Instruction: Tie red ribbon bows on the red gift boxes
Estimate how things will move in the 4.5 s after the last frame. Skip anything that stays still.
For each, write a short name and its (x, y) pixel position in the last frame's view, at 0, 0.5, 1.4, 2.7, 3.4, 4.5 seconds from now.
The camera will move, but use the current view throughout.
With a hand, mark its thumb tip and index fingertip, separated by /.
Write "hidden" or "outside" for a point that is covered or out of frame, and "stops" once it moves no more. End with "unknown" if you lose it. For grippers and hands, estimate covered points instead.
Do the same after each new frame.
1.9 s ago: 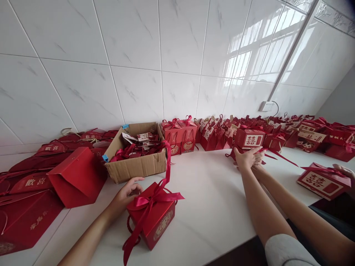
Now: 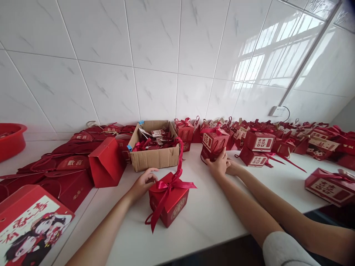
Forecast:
stack of two red gift boxes with cord handles: (214, 145) (242, 149) (246, 147) stops
small red gift box with bow: (185, 131) (185, 131) (184, 131) (212, 132) (194, 142) (194, 141)
small red gift box with gold emblem: (185, 145) (185, 145) (185, 144) (206, 146) (209, 143) (209, 143)
right hand: (208, 158)/(224, 147) (232, 157)/(255, 154) (178, 147)/(193, 140) (207, 133)/(226, 126) (187, 147)/(196, 138) (183, 153)/(181, 143)

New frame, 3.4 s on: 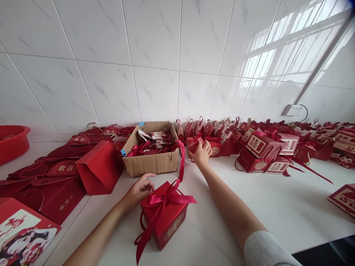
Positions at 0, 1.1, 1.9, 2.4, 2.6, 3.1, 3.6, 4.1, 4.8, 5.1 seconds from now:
left hand: (155, 189)/(156, 177) (154, 190)/(156, 178) (155, 190)/(156, 178) (155, 190)/(156, 180) (155, 190)/(156, 180) (154, 191)/(157, 183) stops
right hand: (189, 150)/(199, 140) (184, 157)/(182, 146) (209, 147)/(209, 143) (213, 150)/(211, 150) (210, 151)/(209, 145) (211, 149)/(216, 144) (206, 150)/(206, 143) (186, 157)/(184, 147) (192, 156)/(190, 154) (193, 158)/(193, 155)

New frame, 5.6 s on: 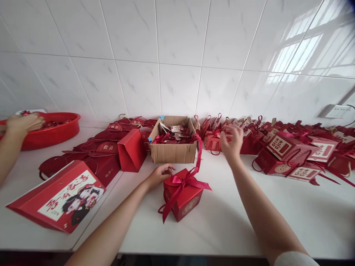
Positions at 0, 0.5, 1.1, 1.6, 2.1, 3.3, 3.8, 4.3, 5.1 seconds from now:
red gift box with long satin bow: (183, 194) (183, 194) (227, 159) (219, 131) (209, 149) (204, 148) (203, 144) stops
left hand: (174, 178)/(175, 172) (176, 177)/(176, 172) (173, 177)/(175, 172) (172, 177)/(176, 172) (172, 176)/(175, 172) (172, 177)/(175, 172) (171, 177)/(175, 172) (169, 169)/(169, 155) (164, 163)/(157, 152)
right hand: (224, 133)/(223, 128) (192, 196)/(172, 167) (226, 161)/(221, 135) (215, 127)/(229, 120) (209, 135)/(211, 129) (207, 143)/(210, 143) (202, 145)/(200, 138) (201, 148)/(197, 139) (176, 167)/(174, 155)

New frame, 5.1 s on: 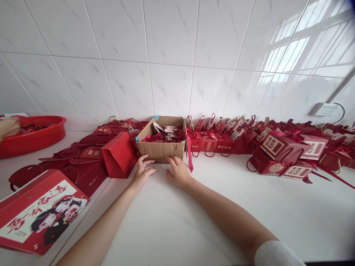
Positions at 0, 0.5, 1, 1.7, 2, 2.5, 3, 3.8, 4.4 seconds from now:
small red gift box with bow: (209, 143) (209, 143) (209, 143) (209, 143) (209, 143) (209, 143) (209, 143) (208, 147) (210, 152)
small red gift box with gold emblem: (224, 144) (224, 144) (224, 144) (224, 144) (224, 144) (224, 144) (225, 145) (225, 148) (231, 153)
red gift box with cartoon wedding couple: (41, 211) (41, 211) (52, 211) (178, 186) (174, 185) (174, 181) (174, 182) (172, 181) (171, 180)
left hand: (155, 168)/(148, 156) (163, 191)/(163, 187) (24, 216)/(13, 215) (176, 171)/(175, 167) (167, 166)/(166, 166) (164, 166)/(163, 165) (163, 166)/(162, 165) stops
right hand: (169, 171)/(166, 158) (171, 174)/(167, 171) (172, 180)/(167, 177) (189, 173)/(189, 173) (203, 162)/(193, 168) (206, 154)/(212, 154) (207, 158)/(214, 154) (212, 171)/(215, 166) (221, 182)/(223, 173)

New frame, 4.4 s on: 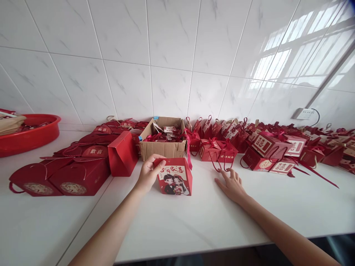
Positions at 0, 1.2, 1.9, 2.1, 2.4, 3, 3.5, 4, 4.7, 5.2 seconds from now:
red gift box with cartoon wedding couple: (174, 177) (174, 177) (174, 178) (174, 178) (174, 179) (164, 171) (160, 171) (158, 171) stops
red ribbon with gold tips: hidden hidden hidden hidden hidden hidden (164, 133) (157, 144) (146, 152) (169, 132)
left hand: (167, 162)/(164, 161) (165, 162)/(163, 161) (165, 162)/(163, 162) (165, 162)/(163, 161) (165, 163)/(163, 162) (157, 159)/(154, 160) (157, 161)/(155, 161) (149, 158)/(151, 153) (145, 157)/(143, 160) (164, 132)/(169, 129)
right hand: (218, 178)/(220, 170) (192, 180)/(194, 170) (198, 170)/(195, 163) (196, 147)/(195, 146) (202, 128)/(198, 135) (170, 136)/(160, 133) (167, 129)/(163, 131) (169, 136)/(164, 143) (152, 151)/(148, 151) (172, 137)/(173, 133)

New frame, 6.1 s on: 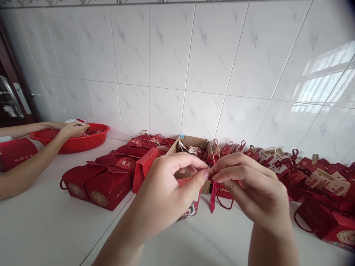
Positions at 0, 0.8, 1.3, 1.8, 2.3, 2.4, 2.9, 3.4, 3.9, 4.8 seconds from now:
red gift box with cartoon wedding couple: (190, 205) (190, 205) (196, 192) (205, 176) (199, 165) (199, 164) (200, 164) (203, 163) (195, 170) (210, 185)
red ribbon with gold tips: (212, 174) (202, 165) (213, 167) (214, 160) (208, 150) (208, 150) (213, 154) (218, 164) (237, 171) (250, 162)
left hand: (208, 172)/(214, 175) (195, 164)/(198, 169) unknown
right hand: (222, 178)/(215, 185) (212, 169)/(207, 174) (220, 168)/(218, 170) (219, 163)/(219, 164) (212, 157)/(207, 159) (212, 156)/(208, 158) (215, 154)/(229, 147) (211, 168)/(219, 158) (261, 174)/(279, 171) (247, 166)/(252, 144)

